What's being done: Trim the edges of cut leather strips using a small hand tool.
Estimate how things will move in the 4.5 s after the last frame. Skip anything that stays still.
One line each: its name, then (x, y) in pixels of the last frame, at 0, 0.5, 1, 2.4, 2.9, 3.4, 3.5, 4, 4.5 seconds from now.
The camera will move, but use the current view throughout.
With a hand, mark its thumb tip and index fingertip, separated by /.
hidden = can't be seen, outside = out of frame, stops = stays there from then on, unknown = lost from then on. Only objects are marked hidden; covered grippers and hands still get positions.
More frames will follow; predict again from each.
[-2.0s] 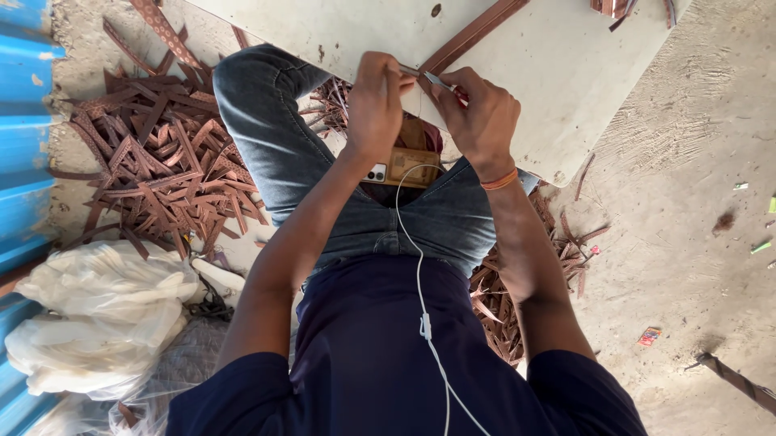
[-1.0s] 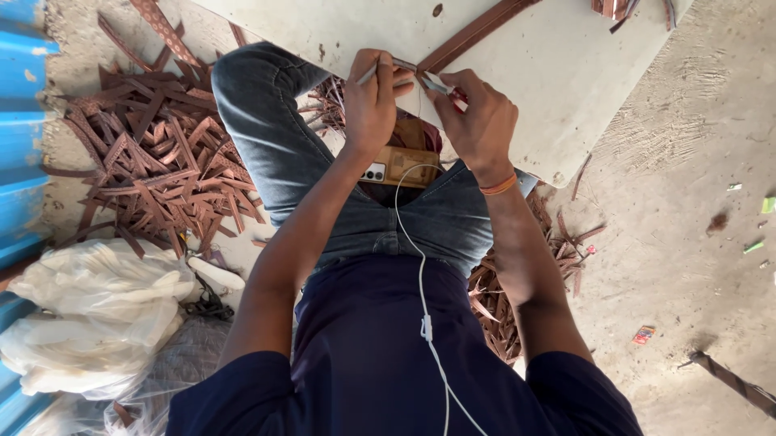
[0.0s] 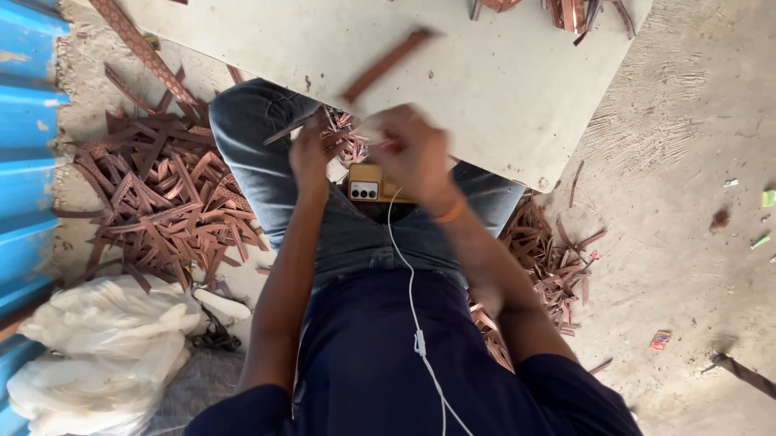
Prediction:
red-handled thread snips: (381, 140) (517, 13) (485, 99) (451, 85) (424, 105) (454, 113) (451, 113) (440, 110) (440, 110)
brown leather strap: hidden hidden (447, 69) (413, 66) (419, 66) stops
thin leather trimming: hidden hidden hidden hidden hidden (403, 107) (404, 108) (415, 119) (407, 111)
left hand: (312, 130)/(317, 119) (358, 137)/(363, 136) (394, 152)/(390, 134) (415, 98)/(409, 89) (417, 105)/(405, 86) (406, 86)/(408, 88) (407, 87)/(409, 87) (414, 93)/(410, 90) (408, 89)/(406, 89)
right hand: (368, 151)/(369, 127) (519, 17)/outside (472, 87)/(469, 83) (440, 83)/(453, 75) (420, 104)/(425, 93) (425, 110)/(440, 85) (430, 106)/(440, 88) (432, 102)/(436, 97) (430, 104)/(435, 94)

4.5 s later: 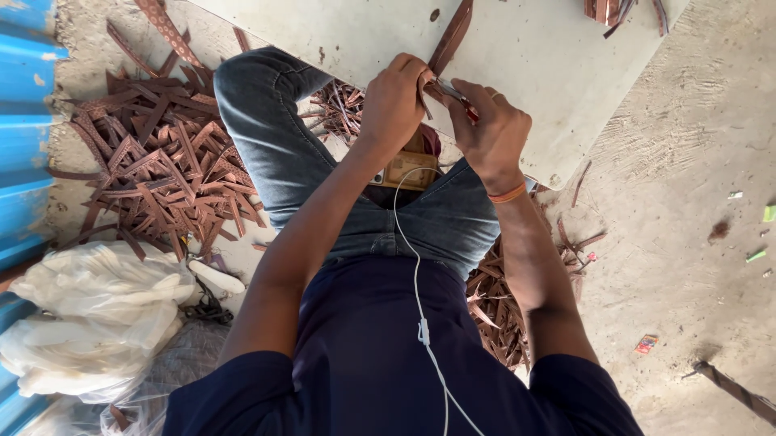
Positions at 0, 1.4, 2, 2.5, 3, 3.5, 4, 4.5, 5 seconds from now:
red-handled thread snips: (460, 101) (459, 103) (458, 102) (454, 103) (449, 95) (449, 94) (446, 95) (446, 94) (460, 117)
brown leather strap: (441, 57) (439, 65) (444, 68) (445, 68) (440, 63) (441, 62) (442, 63) (440, 65) (456, 84)
thin leather trimming: (423, 99) (413, 110) (420, 128) (418, 123) (403, 110) (396, 106) (387, 97) (393, 110) (376, 100)
left hand: (426, 76)/(424, 75) (421, 87)/(419, 83) (425, 106)/(423, 97) (423, 93)/(419, 90) (410, 85)/(411, 77) (404, 80)/(404, 77) (400, 73)/(404, 76) (407, 88)/(407, 85) (386, 101)/(396, 102)
right hand: (450, 94)/(456, 84) (450, 99)/(457, 89) (455, 94)/(456, 89) (447, 99)/(453, 92) (441, 95)/(449, 85) (438, 93)/(446, 86) (434, 92)/(443, 85) (433, 88)/(445, 84) (438, 115)/(443, 116)

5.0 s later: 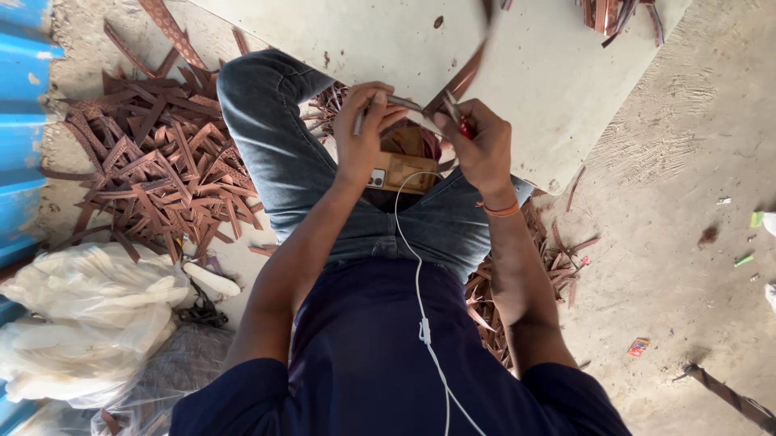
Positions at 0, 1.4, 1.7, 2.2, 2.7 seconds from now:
red-handled thread snips: (460, 117) (532, 2) (456, 124) (578, 137) (513, 123)
brown leather strap: hidden outside (433, 84) (418, 67) (426, 72)
left hand: (387, 101)/(397, 102) (386, 142)/(386, 146) (428, 102)/(428, 80) (409, 79)/(417, 62) (439, 133)/(443, 121)
right hand: (438, 116)/(443, 117) outside/(504, 16) (446, 115)/(439, 115) (566, 126)/(551, 121) (559, 107)/(528, 75)

